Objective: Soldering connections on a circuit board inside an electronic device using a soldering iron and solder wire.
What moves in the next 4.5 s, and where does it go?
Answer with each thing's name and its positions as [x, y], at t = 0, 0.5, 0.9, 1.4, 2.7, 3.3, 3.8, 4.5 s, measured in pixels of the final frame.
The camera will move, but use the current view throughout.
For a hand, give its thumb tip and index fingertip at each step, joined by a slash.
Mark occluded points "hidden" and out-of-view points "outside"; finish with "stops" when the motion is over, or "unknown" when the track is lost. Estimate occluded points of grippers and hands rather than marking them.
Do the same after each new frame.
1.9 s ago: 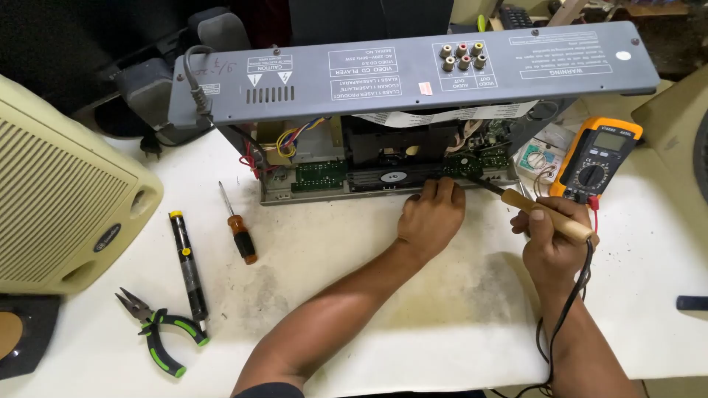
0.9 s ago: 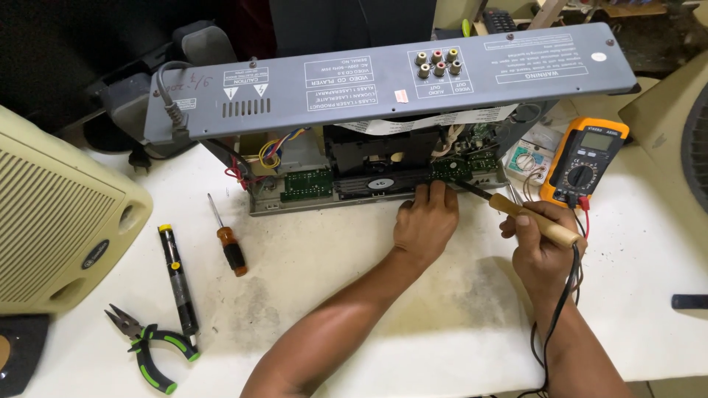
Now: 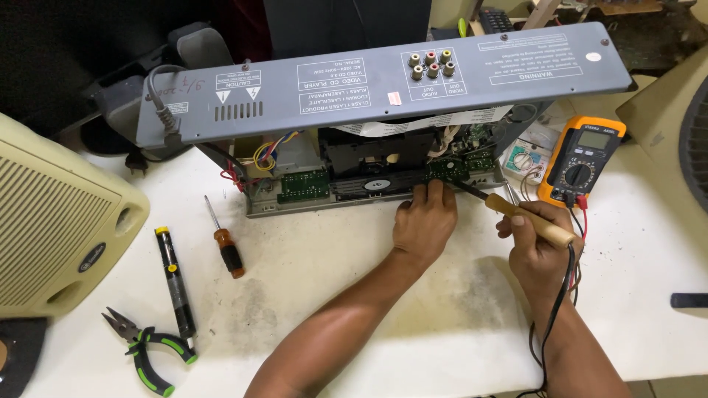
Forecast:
left hand: [428, 201]/[440, 203] [428, 196]/[440, 195] [428, 197]/[441, 196] [398, 258]/[413, 252] [352, 323]/[357, 316] [361, 342]/[354, 320] [344, 320]/[354, 314] [403, 222]/[406, 221]
right hand: [521, 213]/[525, 210] [520, 213]/[525, 210] [529, 217]/[533, 210] [526, 218]/[531, 212] [531, 216]/[537, 211] [527, 216]/[532, 212] [523, 218]/[529, 213] [505, 219]/[510, 212]

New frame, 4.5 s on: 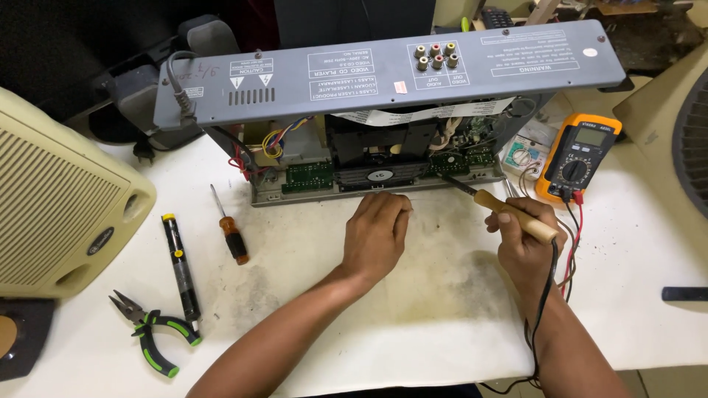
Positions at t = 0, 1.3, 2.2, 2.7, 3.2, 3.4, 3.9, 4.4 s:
left hand: [404, 211]/[407, 211] [426, 221]/[417, 196] stops

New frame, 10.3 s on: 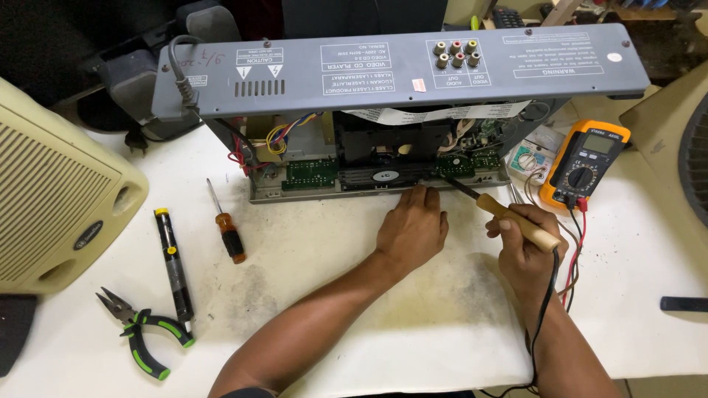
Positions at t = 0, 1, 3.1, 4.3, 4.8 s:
wooden-handled soldering iron: [498, 209] [500, 211] [518, 216] [510, 215] [514, 222]
left hand: [442, 215]/[432, 201] [441, 214]/[431, 200] [406, 219]/[409, 228] unknown
right hand: [504, 217]/[512, 208] [506, 217]/[515, 210] [530, 219]/[538, 208] [519, 223]/[523, 218] [522, 228]/[528, 221]

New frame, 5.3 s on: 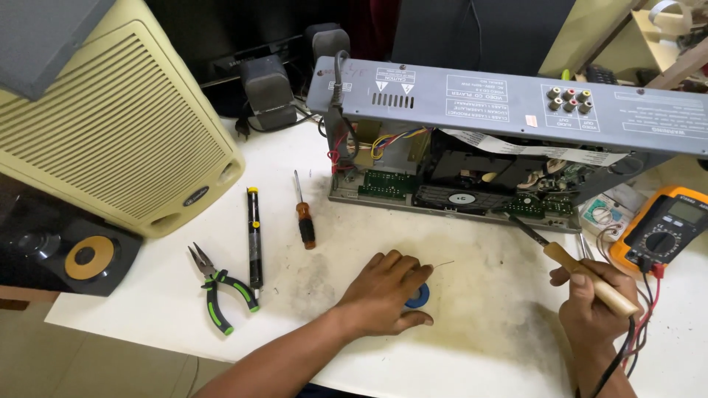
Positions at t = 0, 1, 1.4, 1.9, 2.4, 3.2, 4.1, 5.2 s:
wooden-handled soldering iron: [570, 263] [553, 278] [540, 284] [534, 280] [526, 283] [426, 233] [425, 213] [424, 212]
blue spool of solder wire: [416, 294] [382, 259] [380, 258] [362, 248] [353, 241] hidden hidden hidden
left hand: [430, 320]/[430, 270] [393, 257]/[396, 255] [402, 254]/[401, 243] [392, 240]/[382, 246] [376, 229]/[373, 232] [364, 199]/[368, 184] [365, 191]/[371, 183] [365, 192]/[371, 185]
right hand: [582, 272]/[586, 265] [573, 289]/[577, 277] [553, 296]/[558, 281] [549, 295]/[552, 279] [541, 295]/[543, 280] [423, 251]/[428, 234] [421, 221]/[428, 207] [422, 220]/[428, 207]

